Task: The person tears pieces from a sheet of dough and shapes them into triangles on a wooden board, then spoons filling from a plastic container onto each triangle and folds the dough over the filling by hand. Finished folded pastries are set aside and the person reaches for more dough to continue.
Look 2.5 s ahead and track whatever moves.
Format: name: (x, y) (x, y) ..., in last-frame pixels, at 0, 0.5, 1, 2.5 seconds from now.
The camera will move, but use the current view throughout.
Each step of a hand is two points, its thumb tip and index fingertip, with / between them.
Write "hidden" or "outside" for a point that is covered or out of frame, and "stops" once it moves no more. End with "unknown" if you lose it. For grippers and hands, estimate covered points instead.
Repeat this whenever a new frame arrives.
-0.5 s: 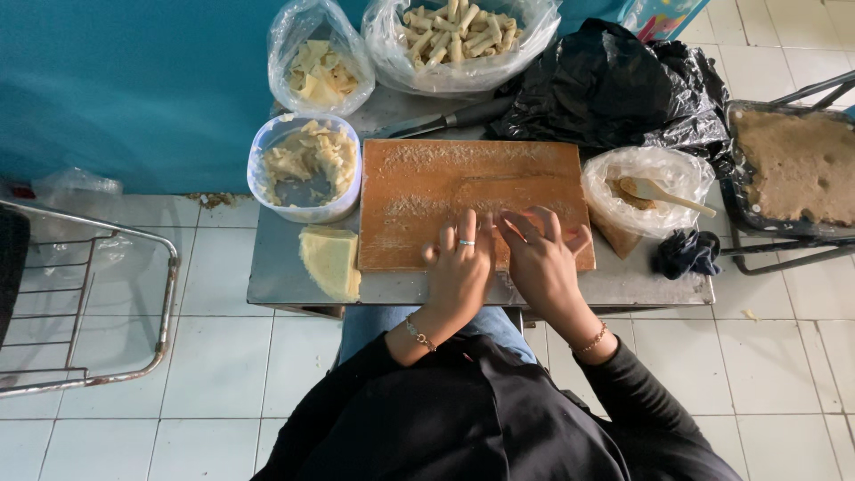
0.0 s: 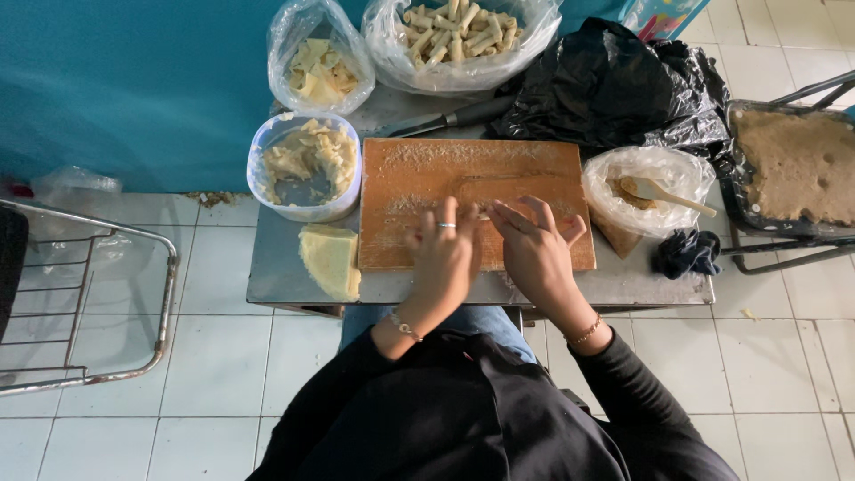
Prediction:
thin pale dough piece: hidden hidden (317, 243) (306, 195)
left hand: (469, 234)/(472, 204) (318, 239)/(311, 225) (330, 254)/(304, 241) (310, 202)/(302, 190)
right hand: (511, 236)/(491, 211) (512, 215)/(483, 197) (502, 214)/(484, 200) (393, 181)/(367, 166)

